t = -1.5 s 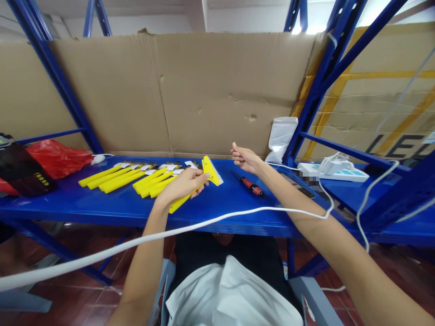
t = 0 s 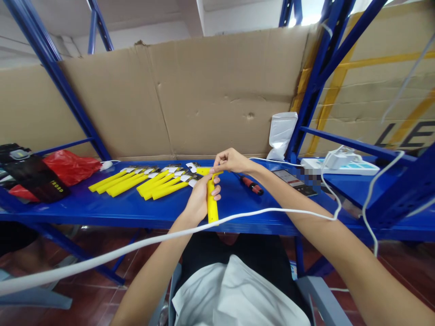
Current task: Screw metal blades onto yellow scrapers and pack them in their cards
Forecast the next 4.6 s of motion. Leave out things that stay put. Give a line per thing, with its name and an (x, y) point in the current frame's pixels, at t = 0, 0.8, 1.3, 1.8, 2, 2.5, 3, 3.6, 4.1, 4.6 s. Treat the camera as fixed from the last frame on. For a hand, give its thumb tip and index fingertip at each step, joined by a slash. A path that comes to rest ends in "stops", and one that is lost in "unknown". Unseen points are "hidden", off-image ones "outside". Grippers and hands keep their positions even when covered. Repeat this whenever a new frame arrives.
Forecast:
right hand: (209, 173)/(217, 170) (210, 172)/(212, 172) (212, 176)/(217, 172) (213, 174)/(213, 169) (214, 174)/(213, 170) (217, 175)/(223, 175) (214, 172)/(219, 172) (224, 148)/(221, 150) (229, 160)/(222, 150) (227, 154)/(229, 148)

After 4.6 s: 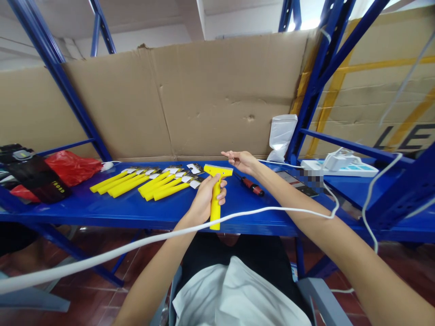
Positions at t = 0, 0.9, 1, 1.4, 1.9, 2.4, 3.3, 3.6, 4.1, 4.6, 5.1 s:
yellow scraper with metal blade: (216, 193) (219, 196) (218, 196) (219, 199) (220, 199) (220, 199) (219, 198) (218, 197) (218, 195) (218, 192) (216, 176)
left hand: (226, 171)/(219, 179) (232, 176)/(225, 183) (230, 177)/(226, 185) (231, 178)/(229, 186) (233, 176)/(227, 183) (235, 176)/(227, 182) (232, 175)/(222, 180) (230, 173)/(222, 179) (230, 172)/(221, 181) (231, 172)/(221, 180) (216, 180)/(223, 165)
right hand: (228, 156)/(230, 149) (217, 150)/(229, 154) (215, 156)/(227, 158) (211, 179)/(217, 174) (211, 180)/(217, 171) (210, 180)/(217, 178) (214, 173)/(218, 175) (214, 172)/(219, 174) (217, 173)/(225, 173) (217, 170)/(229, 169) (218, 160)/(228, 161)

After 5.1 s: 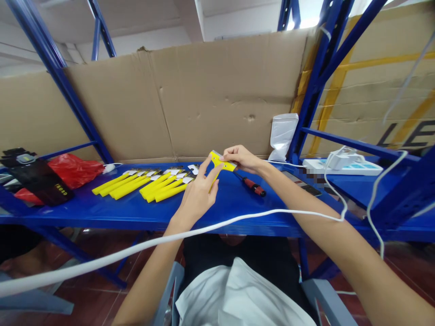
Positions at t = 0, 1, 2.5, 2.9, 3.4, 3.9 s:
yellow scraper with metal blade: (217, 177) (205, 178) (193, 175) (193, 176) (192, 175) (194, 179)
left hand: (216, 181)/(224, 166) (214, 176)/(212, 159) (197, 167)/(196, 153) (197, 168)/(196, 153) (198, 168)/(196, 154) (199, 169)/(198, 161)
right hand: (218, 160)/(229, 161) (217, 155)/(224, 158) (226, 158)/(230, 157) (227, 160)/(228, 159) (224, 153)/(233, 157) (218, 157)/(224, 157)

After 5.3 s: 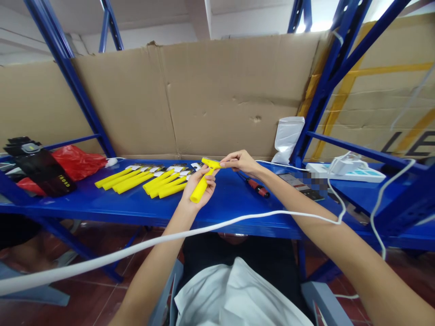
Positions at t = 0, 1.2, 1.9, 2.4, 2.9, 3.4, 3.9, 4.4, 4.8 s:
left hand: (210, 170)/(210, 161) (212, 170)/(210, 163) (212, 170)/(210, 162) (213, 170)/(211, 161) (212, 170)/(211, 161) (212, 170)/(210, 161) (211, 168)/(210, 157) (211, 167)/(209, 152) (211, 167)/(210, 153)
right hand: (220, 166)/(220, 164) (220, 166)/(225, 165) (222, 164)/(225, 164) (220, 166)/(225, 163) (220, 165)/(226, 161) (220, 162)/(226, 160) (231, 160)/(233, 154) (226, 156)/(234, 157) (228, 167)/(232, 162)

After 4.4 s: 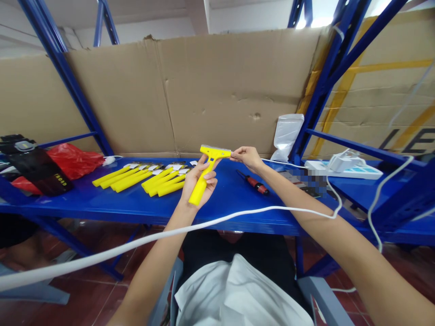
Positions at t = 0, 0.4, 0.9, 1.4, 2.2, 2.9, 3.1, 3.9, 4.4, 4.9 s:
yellow scraper with metal blade: (205, 174) (206, 174) (206, 174) (206, 174) (213, 178) stops
left hand: (210, 165)/(208, 149) (211, 165)/(209, 150) (211, 165)/(209, 150) (211, 165)/(210, 151) (218, 170)/(218, 158) (218, 171)/(218, 161) (218, 171)/(218, 163) (218, 171)/(219, 158) stops
right hand: (225, 154)/(233, 154) (227, 165)/(231, 159) (225, 156)/(234, 157) (227, 152)/(231, 152) (225, 147)/(227, 147) (217, 160)/(220, 161) stops

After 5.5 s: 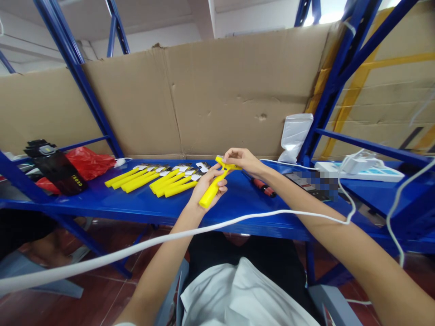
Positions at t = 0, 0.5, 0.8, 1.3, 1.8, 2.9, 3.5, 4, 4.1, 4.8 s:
red and black screwdriver: (262, 186) (262, 186) (262, 186) (266, 180) (353, 143) (308, 160) (305, 163) (299, 160) stops
left hand: (226, 173)/(223, 161) (225, 172)/(220, 160) (222, 170)/(217, 159) (223, 168)/(217, 154) (226, 169)/(217, 156) (234, 174)/(227, 160) stops
right hand: (221, 161)/(226, 161) (222, 151)/(227, 158) (246, 165)/(249, 162) (266, 184)/(265, 184) (350, 152)/(363, 143) (305, 163)/(318, 152) (297, 170)/(311, 161) (287, 170)/(299, 149) (289, 169)/(300, 149) (282, 165)/(305, 153)

